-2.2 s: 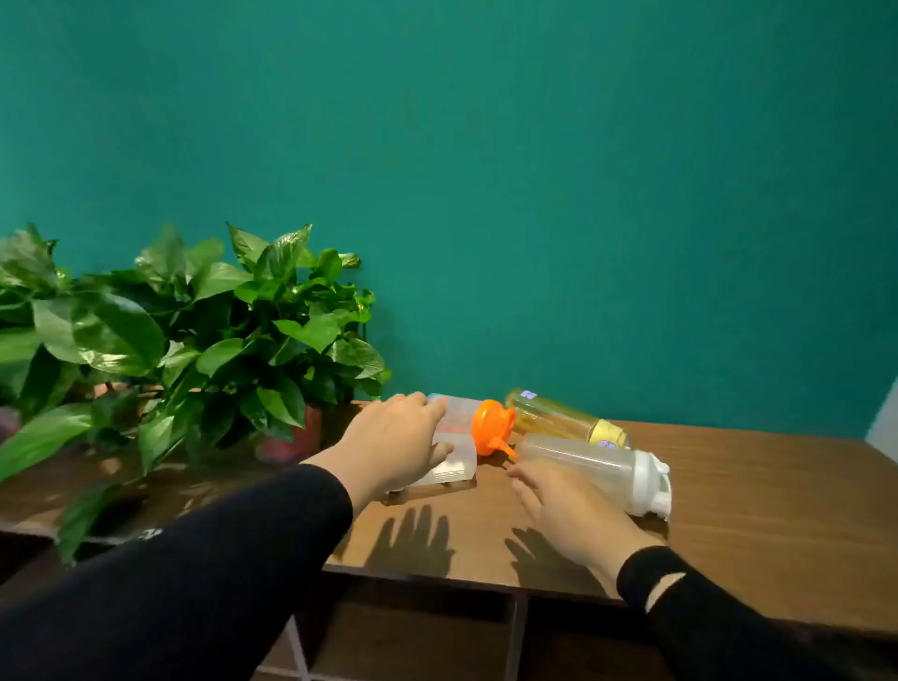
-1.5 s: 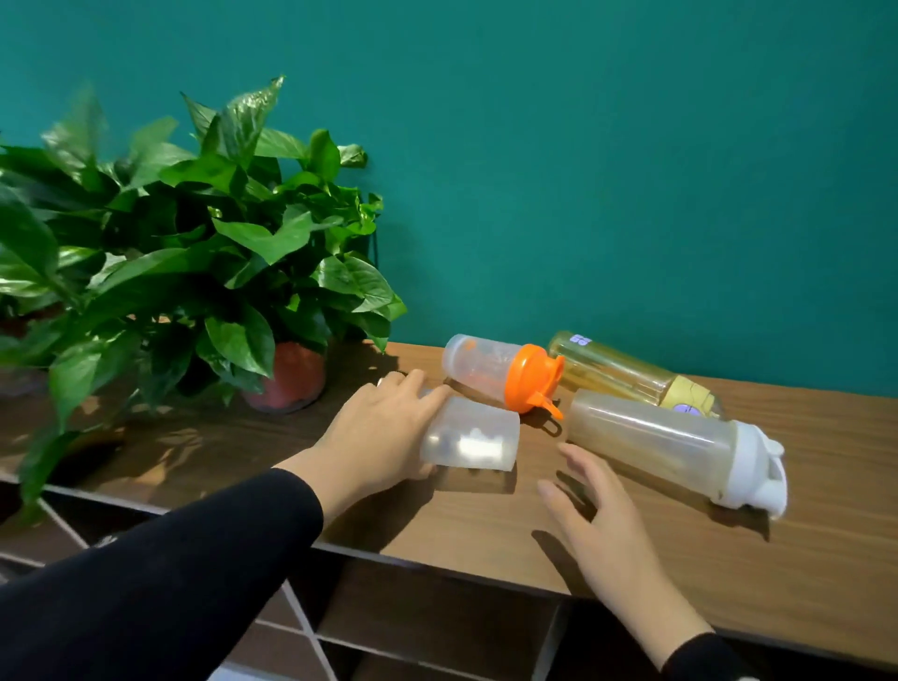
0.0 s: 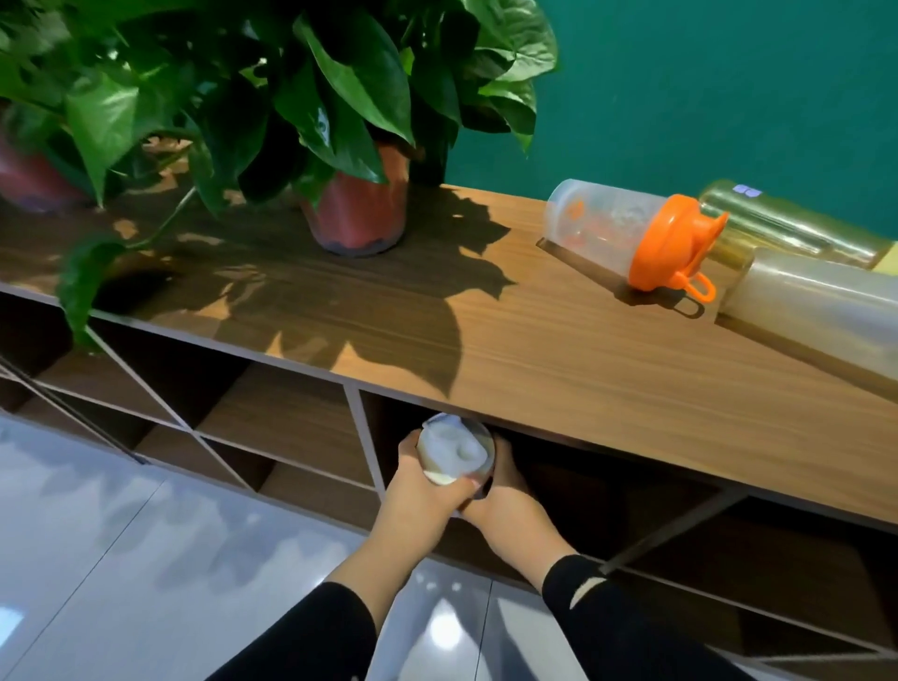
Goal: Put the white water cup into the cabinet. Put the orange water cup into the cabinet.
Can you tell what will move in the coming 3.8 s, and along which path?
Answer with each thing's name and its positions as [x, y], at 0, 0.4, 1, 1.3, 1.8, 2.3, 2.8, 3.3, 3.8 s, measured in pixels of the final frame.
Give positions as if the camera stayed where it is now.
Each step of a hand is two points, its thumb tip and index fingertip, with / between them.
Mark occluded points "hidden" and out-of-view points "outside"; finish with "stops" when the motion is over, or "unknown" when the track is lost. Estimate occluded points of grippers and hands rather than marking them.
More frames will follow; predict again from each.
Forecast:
orange-lidded shaker cup: [634, 237] [634, 237] [634, 237] [616, 236] [670, 384] [662, 640] [575, 508] [572, 484] [655, 502]
left hand: [479, 479]/[432, 427] [485, 475]/[432, 441] [556, 320]/[544, 290] [546, 323]/[525, 305] [622, 503]/[613, 346] outside/[637, 544] [602, 543]/[556, 463] [573, 518]/[561, 463] [655, 573]/[669, 577]

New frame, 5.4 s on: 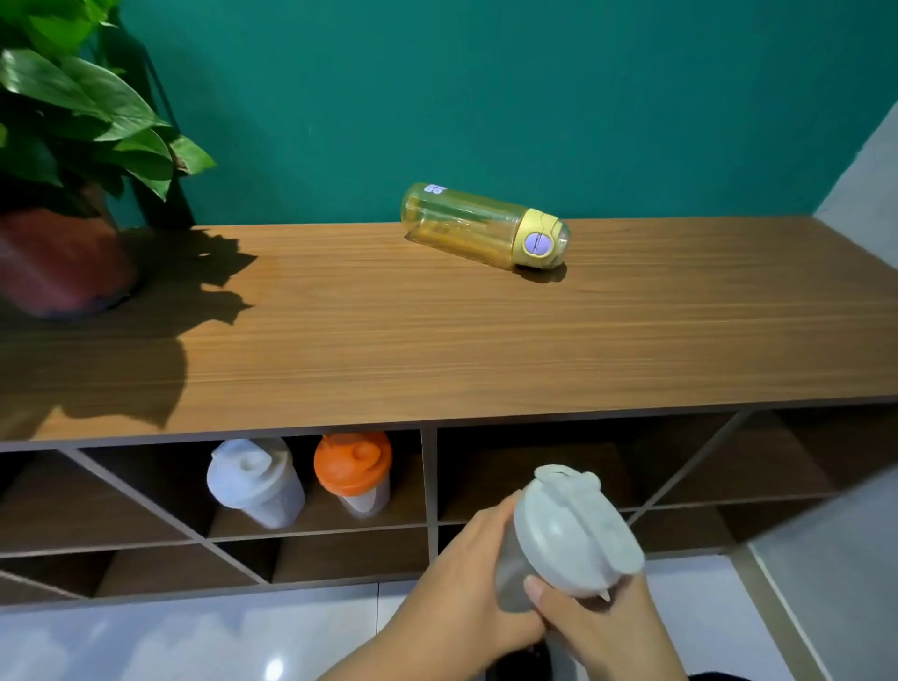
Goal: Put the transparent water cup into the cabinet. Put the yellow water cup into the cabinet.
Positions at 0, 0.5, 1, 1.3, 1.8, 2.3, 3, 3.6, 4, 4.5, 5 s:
yellow water bottle: [484, 227] [484, 227] [484, 227] [484, 227] [483, 224] [513, 261] [661, 529] [604, 446] [600, 450] [603, 447] [602, 455]

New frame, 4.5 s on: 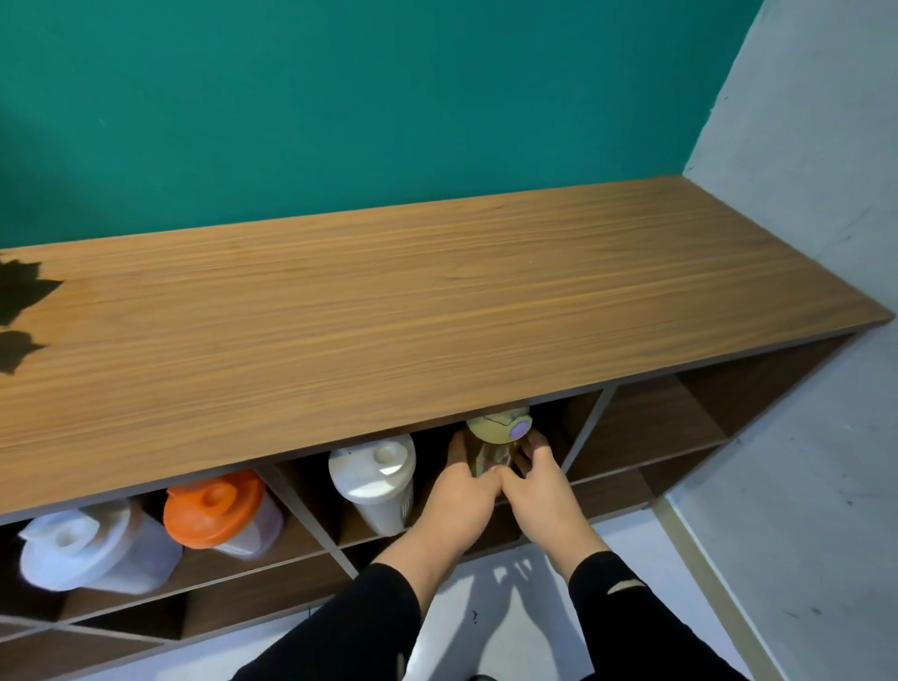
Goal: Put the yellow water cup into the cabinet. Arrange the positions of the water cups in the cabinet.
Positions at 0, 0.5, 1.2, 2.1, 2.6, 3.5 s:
left hand: [501, 470]/[492, 472] [469, 532]/[459, 492] [380, 515]/[377, 484] [190, 590]/[166, 553] [186, 557]/[179, 505] [13, 578]/[56, 554]
right hand: [495, 467]/[517, 433] [481, 512]/[480, 524] [430, 509]/[425, 459] [227, 565]/[268, 505] [226, 566]/[242, 504] [117, 595]/[135, 523]

